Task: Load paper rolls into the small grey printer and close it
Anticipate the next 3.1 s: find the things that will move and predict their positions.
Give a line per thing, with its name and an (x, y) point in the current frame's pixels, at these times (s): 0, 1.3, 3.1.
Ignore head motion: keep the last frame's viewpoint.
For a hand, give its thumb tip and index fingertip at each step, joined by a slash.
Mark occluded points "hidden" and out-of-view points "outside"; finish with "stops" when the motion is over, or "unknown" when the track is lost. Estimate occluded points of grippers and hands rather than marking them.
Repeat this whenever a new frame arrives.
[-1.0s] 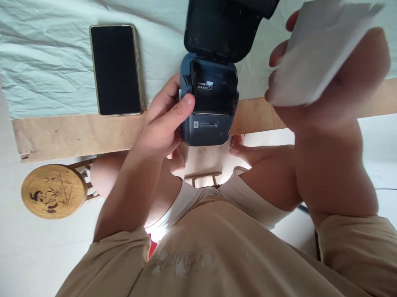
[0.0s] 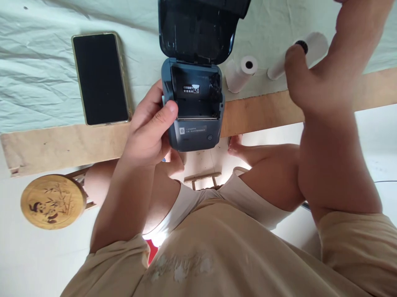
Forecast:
thin white paper roll with wide core: (287, 61) (211, 88) (196, 110)
left hand: (169, 98)/(187, 85) (167, 106)/(187, 86) (190, 141)/(173, 70)
right hand: (283, 64)/(299, 6) (217, 101)/(215, 62) (234, 37)/(225, 28)

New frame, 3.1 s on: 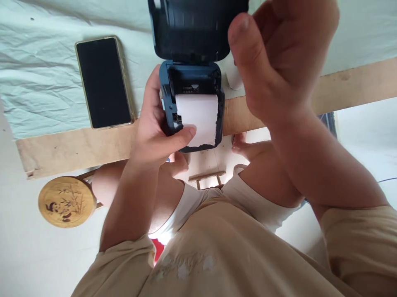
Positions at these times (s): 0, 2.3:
left hand: (192, 140)/(172, 68) (150, 100)/(171, 70)

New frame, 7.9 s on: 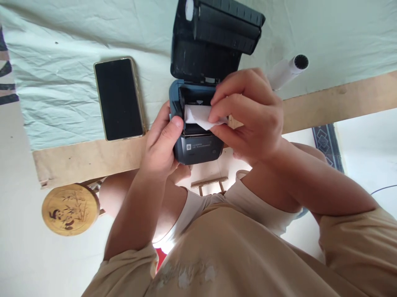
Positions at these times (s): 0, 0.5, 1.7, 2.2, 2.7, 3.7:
left hand: (175, 114)/(195, 106) (194, 141)/(181, 88) (198, 161)/(180, 91) (199, 150)/(177, 85) (202, 149)/(177, 89) (181, 135)/(179, 90)
right hand: (218, 114)/(214, 123) (201, 157)/(204, 151) (210, 136)/(212, 131) (250, 77)/(242, 59) (221, 128)/(219, 125) (212, 129)/(213, 81)

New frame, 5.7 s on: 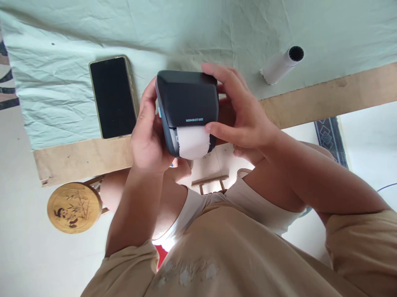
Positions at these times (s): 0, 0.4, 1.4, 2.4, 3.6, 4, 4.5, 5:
small grey printer: (188, 113) (189, 115) (192, 117) stops
white paper roll with narrow core: hidden (192, 108) (268, 63) (245, 79) stops
thin white paper roll with wide core: (282, 65) (282, 65) (282, 65) (282, 65) hidden (198, 100) (191, 118) (195, 117)
left hand: (151, 98)/(171, 80) (163, 111)/(172, 83) (166, 109)/(177, 84) (166, 108)/(177, 85) (167, 113)/(179, 88) (165, 121)/(179, 91) (177, 151)/(174, 86) (190, 156)/(173, 83)
right hand: (205, 130)/(200, 71) (236, 61)/(251, 77) (262, 73)/(252, 59) (244, 96)/(233, 47) unknown

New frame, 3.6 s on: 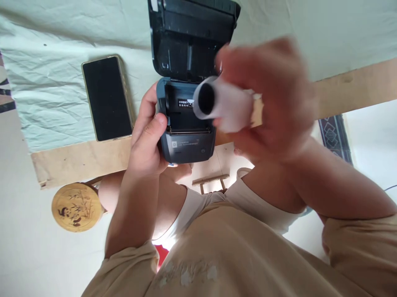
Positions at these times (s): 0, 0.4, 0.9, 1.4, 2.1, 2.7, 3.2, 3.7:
thin white paper roll with wide core: hidden (188, 102) (181, 121) (188, 120) hidden hidden hidden hidden
left hand: (156, 116)/(171, 88) (154, 125)/(171, 92) (169, 155)/(165, 86) (184, 159)/(165, 83) (158, 144)/(158, 87) (161, 147)/(154, 87) (162, 143)/(158, 88) (164, 152)/(159, 92)

